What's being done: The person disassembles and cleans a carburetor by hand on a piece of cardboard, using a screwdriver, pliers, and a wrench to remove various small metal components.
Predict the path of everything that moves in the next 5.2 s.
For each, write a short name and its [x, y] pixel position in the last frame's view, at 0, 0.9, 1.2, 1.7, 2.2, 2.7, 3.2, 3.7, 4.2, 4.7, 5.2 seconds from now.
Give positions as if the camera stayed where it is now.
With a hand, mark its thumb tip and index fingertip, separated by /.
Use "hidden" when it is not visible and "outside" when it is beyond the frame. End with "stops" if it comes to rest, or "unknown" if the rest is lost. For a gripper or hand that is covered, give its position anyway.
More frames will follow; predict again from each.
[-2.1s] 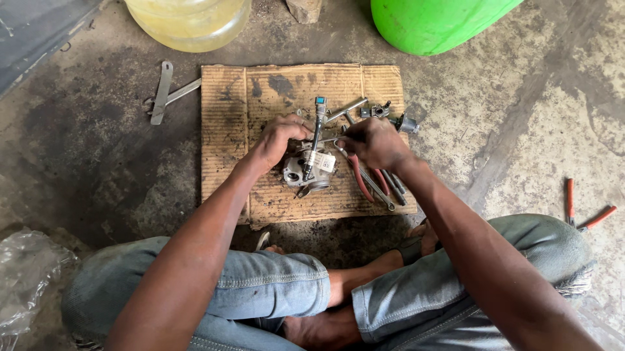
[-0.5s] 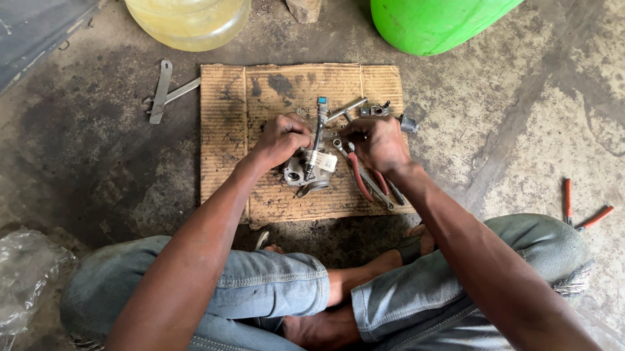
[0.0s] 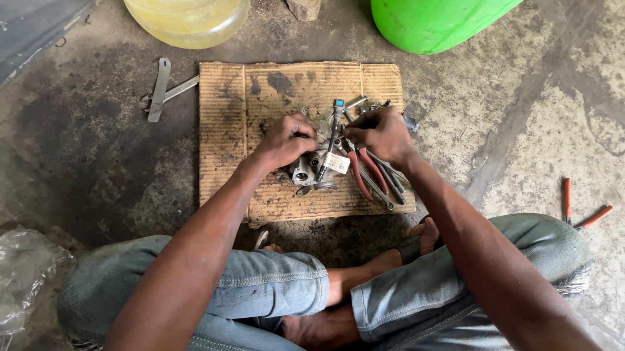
metal carburetor with hose and tag: [312, 165] [314, 164] [315, 163] [320, 158] [293, 140] [297, 146] [300, 156] [302, 156] [303, 157] [302, 159] [302, 165]
green-handled screwdriver: hidden [414, 186] [414, 186] [414, 186] [414, 186] [414, 186] [414, 186] [414, 186] [414, 186] [414, 186] [433, 172]
steel socket tube: [394, 180] [394, 180] [394, 180] [394, 180] [394, 180] [394, 180] [394, 180] [394, 180] [393, 179] [375, 140] [321, 140]
small thin metal wrench: [332, 139] [336, 146] [337, 141] [360, 133] hidden hidden hidden hidden hidden hidden hidden
left hand: [313, 149]/[313, 148] [319, 150]/[317, 148] [318, 152]/[317, 149] [342, 175]/[325, 140] [261, 131]/[275, 115] [264, 139]/[283, 119] [298, 142]/[292, 127] [294, 119]/[285, 96] [310, 150]/[312, 141] [307, 144]/[315, 139] [320, 152]/[321, 141]
right hand: [352, 134]/[350, 130] [350, 138]/[341, 134] [356, 146]/[345, 135] [364, 136]/[355, 129] [362, 145]/[357, 136] [349, 135]/[350, 131] [324, 150]/[324, 138] [376, 138]/[374, 134] [388, 165]/[377, 156] [372, 145]/[365, 142] [327, 138]/[332, 130]

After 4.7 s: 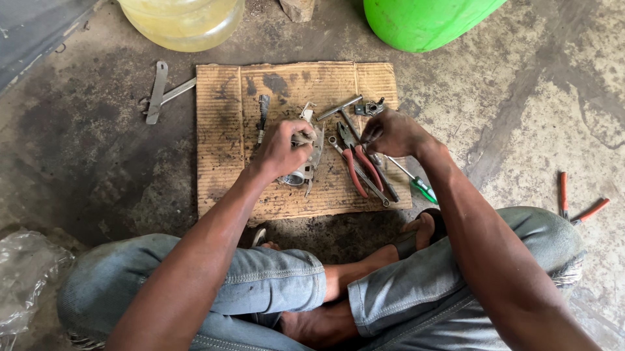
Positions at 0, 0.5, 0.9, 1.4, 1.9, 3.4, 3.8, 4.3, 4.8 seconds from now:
long ring wrench: [359, 173] [359, 173] [359, 173] [359, 173] [361, 176] [368, 120] [367, 125] [368, 143] [376, 134]
green-handled screwdriver: [414, 180] [426, 169] [419, 166] stops
steel socket tube: [371, 139] [317, 140] [308, 139] [316, 135] stops
left hand: [305, 145]/[313, 140] [318, 153]/[319, 141] [316, 154]/[314, 145] [320, 151]/[323, 132] [320, 142]/[318, 133] [320, 142]/[316, 131] [319, 144]/[317, 134] [318, 141]/[315, 134] [325, 146]/[322, 136]
right hand: [370, 145]/[363, 141] [324, 138]/[329, 130] [309, 138]/[328, 135] [336, 140]/[353, 147] [357, 166]/[358, 170] [373, 125]/[351, 118] [365, 131]/[349, 122] [357, 143]/[342, 134] [321, 128]/[326, 122]

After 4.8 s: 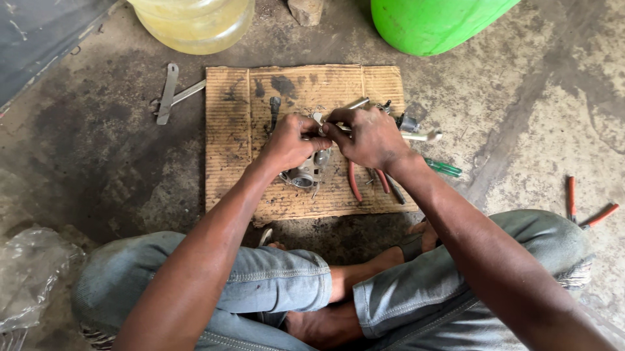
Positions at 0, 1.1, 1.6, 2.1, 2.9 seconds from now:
long ring wrench: [383, 134] [364, 112] [365, 113] [373, 165] [330, 187]
left hand: [329, 146]/[327, 137] [325, 160]/[305, 118] [323, 149]/[319, 145] [324, 150]/[318, 148] [317, 144]/[318, 145]
right hand: [325, 128]/[330, 123] [320, 139]/[337, 138] [320, 123]/[327, 129] [330, 125]/[326, 140] [319, 131]/[309, 150]

